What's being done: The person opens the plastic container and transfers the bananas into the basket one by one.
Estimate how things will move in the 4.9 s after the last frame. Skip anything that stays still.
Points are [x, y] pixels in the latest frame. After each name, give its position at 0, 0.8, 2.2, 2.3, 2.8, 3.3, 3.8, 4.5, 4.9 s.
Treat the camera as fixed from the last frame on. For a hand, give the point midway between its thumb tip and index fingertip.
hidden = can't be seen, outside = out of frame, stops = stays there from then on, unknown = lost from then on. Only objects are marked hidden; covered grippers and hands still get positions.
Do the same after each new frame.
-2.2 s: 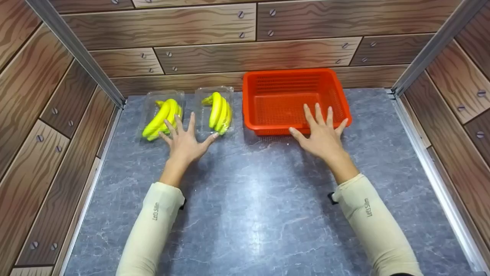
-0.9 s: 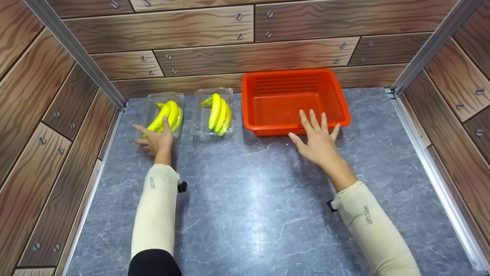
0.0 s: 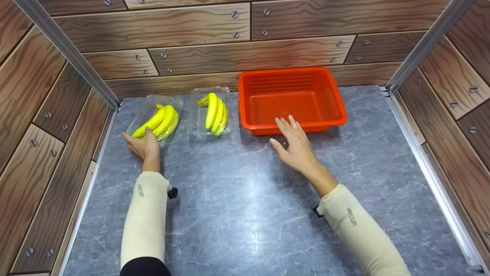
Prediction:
clear plastic clamshell container: [155, 120] [151, 130] [163, 159] [164, 160] [170, 163] [180, 166] [202, 165] [232, 162] [242, 161]
bunch of yellow bananas: [159, 123] [156, 134] [166, 165] [167, 165] [171, 168] [181, 170] [203, 170] [231, 166] [243, 165]
left hand: [145, 135] [134, 143] [142, 162] [144, 162] [149, 164] [160, 165] [182, 164] [212, 160] [223, 160]
right hand: [280, 134] [246, 152] [198, 175] [195, 176] [197, 174] [207, 170] [229, 166] [260, 159] [270, 158]

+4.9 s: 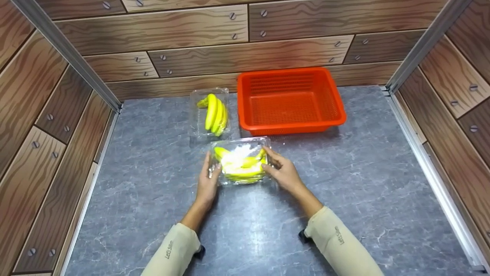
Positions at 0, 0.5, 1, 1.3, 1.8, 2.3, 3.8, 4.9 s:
clear plastic clamshell container: [241, 161] [250, 161] stops
bunch of yellow bananas: [242, 166] [251, 166] stops
left hand: [222, 161] [231, 166] [237, 171] [237, 172] unknown
right hand: [269, 159] [280, 159] [282, 159] [282, 159] [282, 159] [282, 159] [256, 167] [256, 167]

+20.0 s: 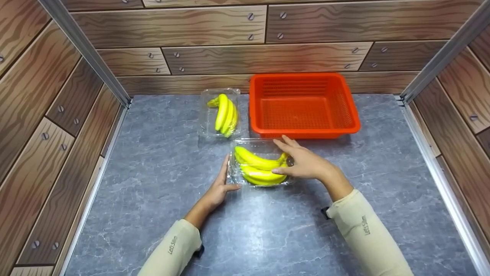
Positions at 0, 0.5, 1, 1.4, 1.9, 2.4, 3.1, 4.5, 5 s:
right hand: [279, 159] [285, 152] [296, 131] [304, 118] [301, 114] [302, 119] [307, 139] [265, 178] [261, 178]

